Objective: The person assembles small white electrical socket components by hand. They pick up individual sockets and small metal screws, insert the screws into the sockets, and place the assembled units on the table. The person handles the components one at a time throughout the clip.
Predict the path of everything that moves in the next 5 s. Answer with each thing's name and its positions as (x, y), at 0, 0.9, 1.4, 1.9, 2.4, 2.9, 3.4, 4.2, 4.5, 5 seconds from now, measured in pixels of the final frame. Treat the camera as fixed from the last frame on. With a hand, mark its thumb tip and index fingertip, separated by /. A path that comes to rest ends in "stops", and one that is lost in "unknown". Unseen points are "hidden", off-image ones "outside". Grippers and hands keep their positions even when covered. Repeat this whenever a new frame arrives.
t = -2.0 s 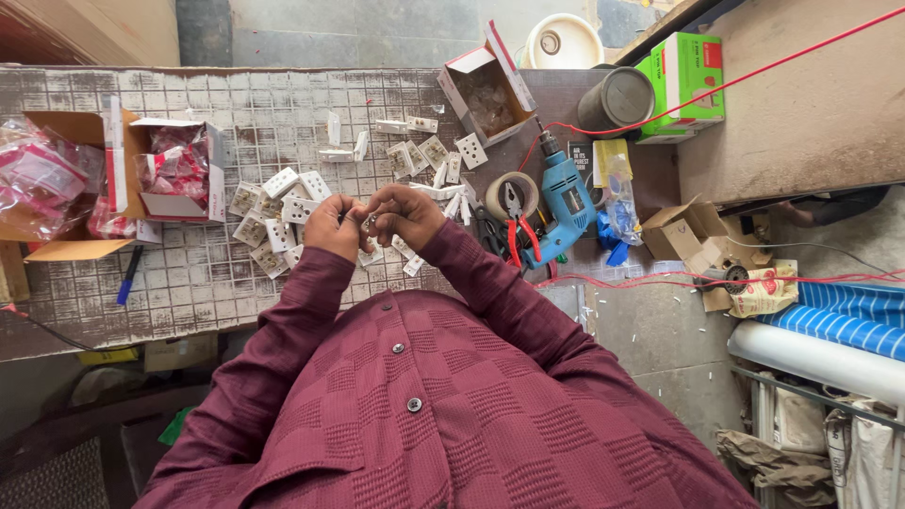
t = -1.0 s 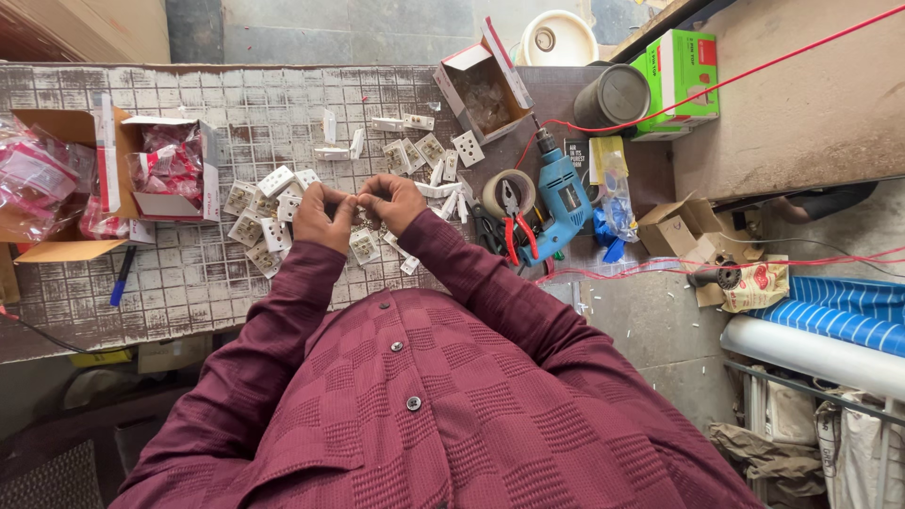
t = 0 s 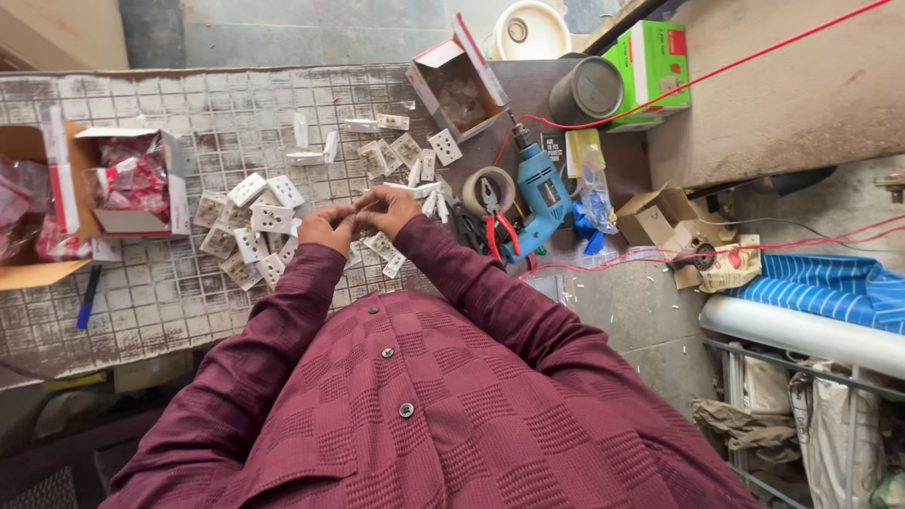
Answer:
small clear screw packet: hidden hidden hidden (402, 199) (448, 217) hidden hidden hidden hidden (375, 213)
left hand: (357, 209)/(357, 197) (362, 252)/(377, 236) (378, 227)/(380, 219) (401, 208)/(400, 202) (377, 194)/(379, 191) (384, 230)/(377, 232) (382, 229)/(376, 229) (436, 112)/(430, 116) (417, 116)/(425, 116) (368, 222)/(354, 188)
right hand: (347, 210)/(346, 199) (418, 218)/(420, 210) (408, 187)/(402, 180) (402, 200)/(400, 193) (460, 209)/(446, 199) (415, 199)/(422, 196) (421, 170)/(422, 171) (395, 228)/(400, 222) (398, 224)/(402, 218) (379, 226)/(378, 218)

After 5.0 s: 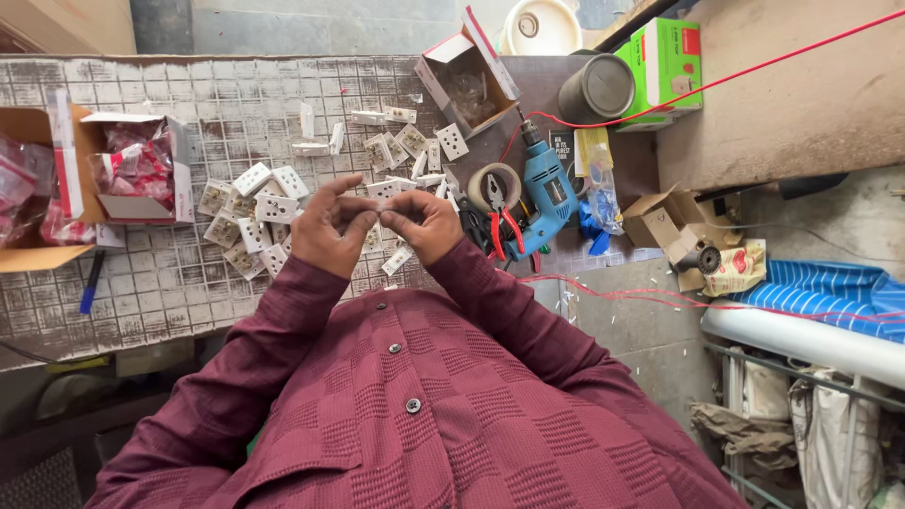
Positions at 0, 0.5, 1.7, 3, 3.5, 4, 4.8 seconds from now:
small clear screw packet: (379, 206) (392, 257) (370, 192) (371, 192) hidden hidden hidden
small clear screw packet: hidden hidden hidden hidden (427, 171) (381, 194) (383, 200)
left hand: (372, 215)/(359, 180) (338, 199)/(335, 194) (346, 201)/(344, 197) (367, 191)/(369, 176) (369, 210)/(368, 197) (378, 196)/(373, 199) (376, 204)/(372, 199)
right hand: (384, 219)/(383, 211) (386, 251)/(387, 247) (364, 190)/(365, 190) (362, 183)/(365, 177) (444, 113)/(406, 133) (401, 189)/(382, 186) (386, 199)/(386, 195)

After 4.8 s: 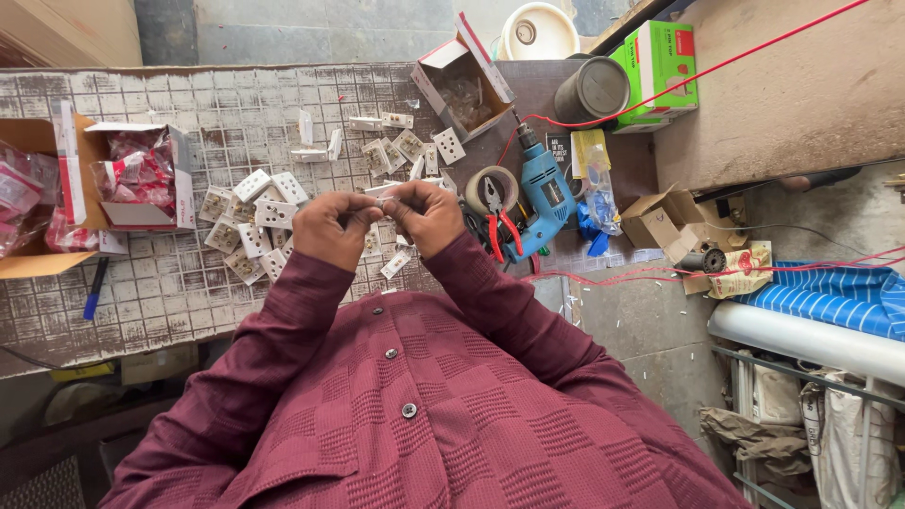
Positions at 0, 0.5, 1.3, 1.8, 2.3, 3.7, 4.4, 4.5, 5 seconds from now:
small clear screw packet: (382, 205) (384, 250) (374, 194) (369, 201) (459, 158) hidden hidden hidden hidden
left hand: (375, 208)/(371, 204) (330, 193)/(335, 193) (341, 199)/(341, 204) (370, 204)/(370, 199) (372, 239)/(376, 228) (377, 204)/(376, 203) (365, 212)/(370, 222) (360, 210)/(363, 216) (358, 208)/(359, 214)
right hand: (385, 204)/(385, 200) (385, 236)/(384, 236) (366, 199)/(374, 197) (363, 201)/(364, 204) (450, 119)/(444, 119) (387, 216)/(386, 210) (376, 220)/(381, 214) (376, 220)/(377, 216) (380, 220)/(372, 217)

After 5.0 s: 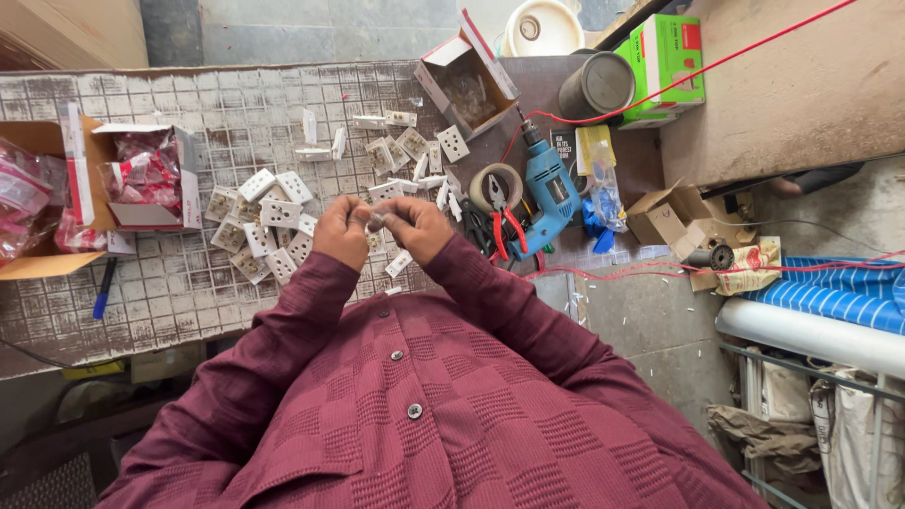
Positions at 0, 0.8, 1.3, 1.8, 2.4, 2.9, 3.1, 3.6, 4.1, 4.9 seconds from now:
small clear screw packet: hidden hidden hidden hidden (400, 220) (391, 190) (386, 197) (401, 233) (381, 203) (386, 216)
left hand: (362, 206)/(364, 212) (335, 201)/(342, 209) (338, 210)/(339, 214) (377, 203)/(371, 203) (382, 223)/(378, 209) (384, 201)/(380, 193) (381, 199)/(377, 187) (317, 183)/(312, 173) (345, 221)/(344, 218) (381, 219)/(381, 209)
right hand: (384, 219)/(377, 216) (384, 221)/(380, 225) (380, 209)/(381, 209) (373, 207)/(370, 200) (418, 180)/(393, 182) (398, 205)/(394, 195) (396, 200)/(392, 197) (406, 236)/(404, 236) (376, 204)/(382, 202) (383, 210)/(376, 220)

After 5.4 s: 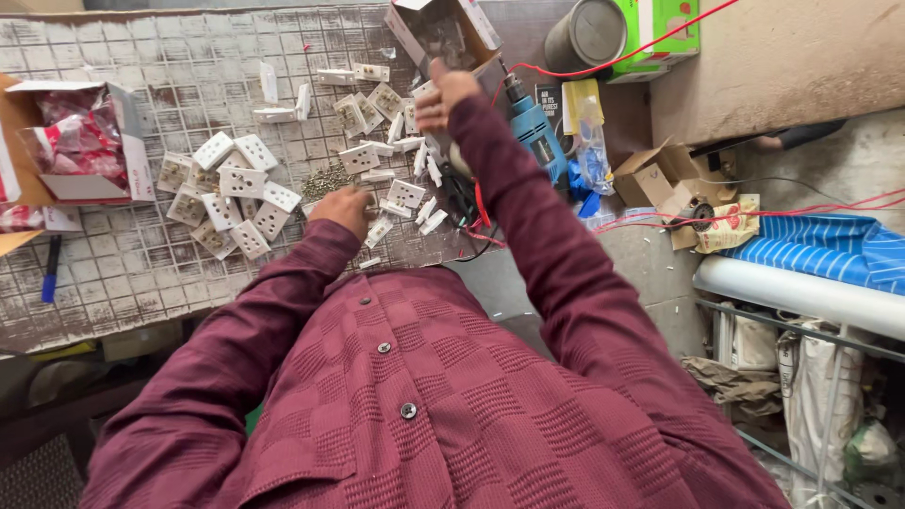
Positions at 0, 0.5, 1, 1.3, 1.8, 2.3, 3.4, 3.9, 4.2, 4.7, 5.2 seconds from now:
small clear screw packet: hidden hidden (399, 200) (379, 182) (362, 175) (353, 185) (352, 172) (339, 186) (353, 167) hidden hidden
left hand: (379, 213)/(372, 200) (389, 217)/(392, 208) (396, 196)/(396, 191) (378, 189)/(375, 184) (357, 178)/(355, 165) (340, 176)/(340, 176) (291, 175)/(291, 177) (328, 185)/(328, 182) (348, 169)/(352, 152) (362, 223)/(360, 210) (365, 220)/(363, 206)
right hand: (425, 49)/(418, 73) (395, 227)/(398, 211) (397, 204)/(394, 192) (386, 187)/(382, 184) (373, 178)/(372, 172) (364, 180)/(361, 175) (344, 175)/(350, 179) (336, 179)/(333, 182) (346, 159)/(343, 167) (397, 153)/(401, 148) (395, 199)/(396, 195)

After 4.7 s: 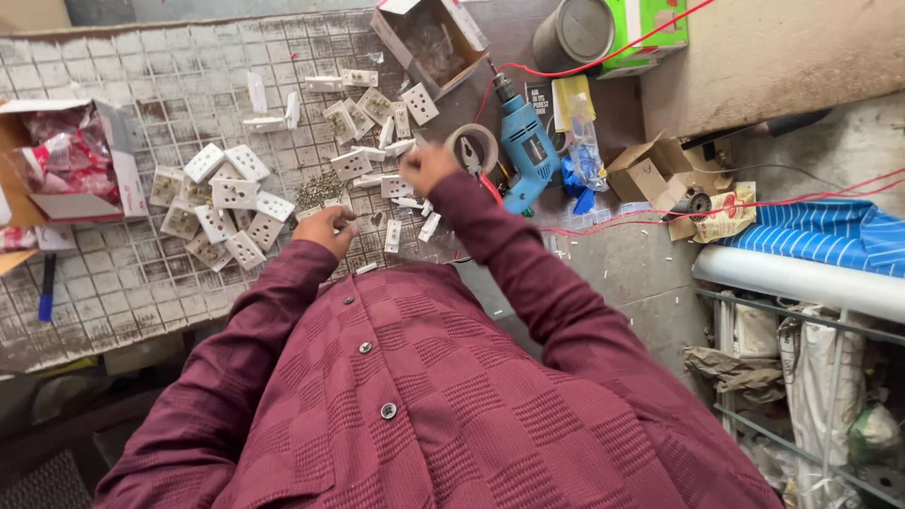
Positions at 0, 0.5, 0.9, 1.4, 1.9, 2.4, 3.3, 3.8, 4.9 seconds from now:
small clear screw packet: hidden hidden (372, 210) (351, 183) (347, 198) (354, 216) (327, 181) (330, 207) (323, 183)
left hand: (359, 227)/(356, 214) (361, 224)/(359, 210) (363, 203)/(361, 203) (343, 191)/(346, 182) (336, 197)/(346, 205) (341, 215)/(346, 216) (326, 192)/(320, 190) (312, 199)/(327, 204) (317, 185)/(308, 186)
right hand: (391, 156)/(395, 151) (390, 202)/(391, 198) (376, 196)/(375, 196) (359, 192)/(356, 181) (356, 204)/(351, 211) (371, 215)/(351, 220) (339, 201)/(334, 180) (354, 195)/(344, 188) (334, 192)/(331, 183)

